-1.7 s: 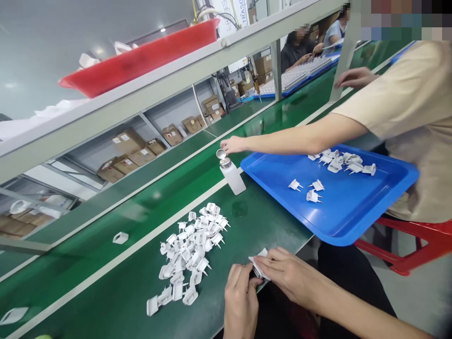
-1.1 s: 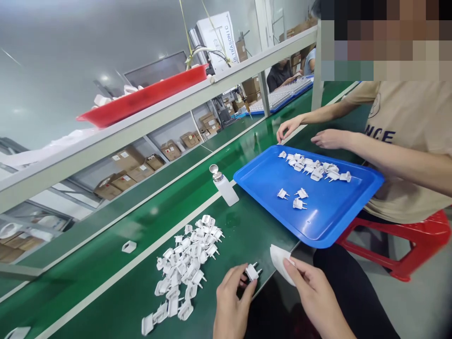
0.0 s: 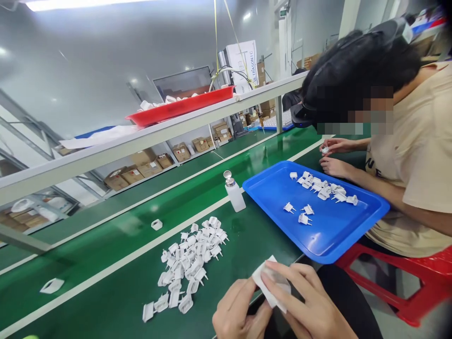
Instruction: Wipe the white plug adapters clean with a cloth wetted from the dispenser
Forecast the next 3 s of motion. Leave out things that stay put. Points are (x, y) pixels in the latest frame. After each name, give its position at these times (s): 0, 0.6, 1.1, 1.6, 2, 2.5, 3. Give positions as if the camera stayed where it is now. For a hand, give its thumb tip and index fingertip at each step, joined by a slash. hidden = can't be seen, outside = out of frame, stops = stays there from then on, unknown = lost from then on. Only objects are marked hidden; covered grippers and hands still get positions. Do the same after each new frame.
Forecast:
white wiping cloth: (272, 282) (265, 283) (247, 287) (244, 290) (246, 283) (240, 287) (241, 280)
white plug adapter: (264, 281) (252, 281) (234, 292) (234, 291) (234, 292) (232, 296) (236, 291)
left hand: (263, 289)/(263, 277) (249, 291)/(249, 278) (232, 303)/(234, 282) (233, 299)/(235, 283) (232, 300)/(235, 284) (234, 297)/(240, 292) (235, 287)/(242, 290)
right hand: (290, 298)/(269, 279) (282, 285)/(267, 267) (253, 301)/(241, 282) (260, 304)/(244, 286) (257, 291)/(241, 280) (244, 302)/(232, 313) (246, 296)/(233, 283)

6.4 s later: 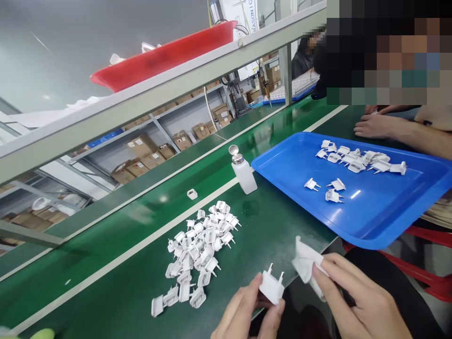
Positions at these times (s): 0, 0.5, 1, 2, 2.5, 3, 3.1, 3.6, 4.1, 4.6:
white wiping cloth: (309, 264) hidden hidden (316, 248) (307, 260) (299, 269) (286, 256) (266, 262) (273, 270) (268, 260)
white plug adapter: hidden hidden (301, 253) (335, 210) stops
white plug adapter: (197, 298) (197, 298) (197, 298) (197, 298) (197, 307) (234, 295) (260, 271) (260, 261) stops

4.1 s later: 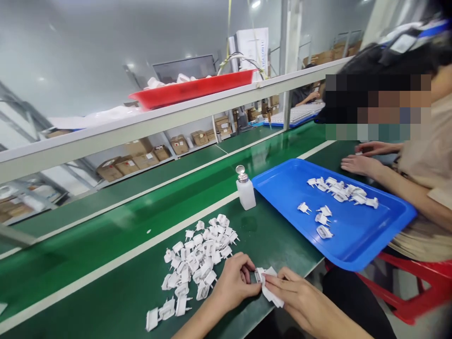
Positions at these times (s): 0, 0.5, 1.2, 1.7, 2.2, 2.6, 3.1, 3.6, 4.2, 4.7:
white wiping cloth: (271, 286) (267, 276) (285, 297) (282, 280) (270, 277) (269, 291) (272, 295) (315, 292) (274, 295) (289, 304)
white plug adapter: (259, 275) (258, 275) (261, 278) (264, 276) (263, 277) (262, 278) (262, 284) (263, 276) (266, 294) (266, 292)
left hand: (256, 288)/(256, 276) (262, 284)/(260, 280) (263, 284)/(259, 283) (257, 276)/(254, 265) (261, 285)/(269, 274) (257, 283)/(266, 275) (259, 284)/(266, 277) (264, 287)/(263, 272) (263, 286)/(269, 310) (263, 286)/(274, 306)
right hand: (280, 300)/(256, 285) (269, 284)/(256, 280) (291, 302)/(274, 284) (288, 278)/(276, 284) (277, 287)/(265, 267) (275, 303)/(263, 282) (276, 308)/(261, 283) (318, 295)/(307, 286) (279, 308)/(264, 296) (293, 294)/(279, 295)

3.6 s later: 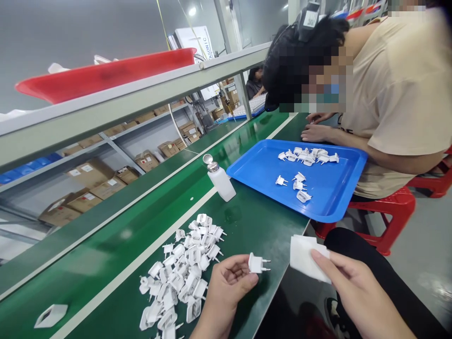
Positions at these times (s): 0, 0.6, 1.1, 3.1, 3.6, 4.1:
white wiping cloth: (309, 258) (269, 279) (288, 282) hidden hidden hidden
white plug adapter: (256, 264) (263, 282) (263, 280) (282, 186) (282, 190) (282, 190)
left hand: (258, 275)/(255, 259) (256, 274)/(269, 300) (256, 275)/(273, 292) (284, 197)/(285, 181) unknown
right hand: (312, 259)/(302, 255) (278, 292)/(259, 285) (289, 270)/(276, 277) unknown

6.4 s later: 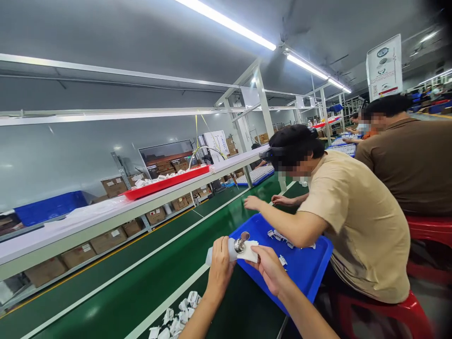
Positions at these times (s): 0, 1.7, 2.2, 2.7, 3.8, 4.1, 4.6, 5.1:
white wiping cloth: (248, 251) hidden hidden (281, 329) outside (238, 334) (258, 331) (263, 288)
white plug adapter: hidden outside outside outside outside outside outside (247, 321)
left hand: (228, 258)/(232, 239) outside outside outside/(235, 312) outside outside outside (249, 335)/(246, 327)

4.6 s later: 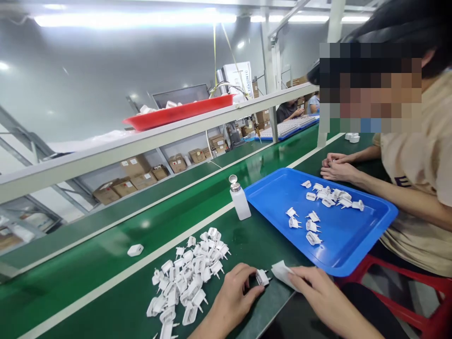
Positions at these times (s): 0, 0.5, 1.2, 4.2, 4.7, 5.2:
white wiping cloth: (283, 273) (296, 239) (292, 259) (314, 278) (305, 272) (296, 267)
white plug adapter: (262, 278) (271, 263) (275, 258) (284, 278) (275, 270) (267, 263)
left hand: (260, 287)/(262, 277) (273, 275)/(268, 267) (266, 267)/(274, 244) (292, 294)/(289, 285) (293, 297)/(287, 279) (267, 261)/(276, 262)
right hand: (287, 272)/(295, 296) (300, 233)/(299, 248) (288, 263)/(283, 257) (313, 285)/(291, 285) unknown

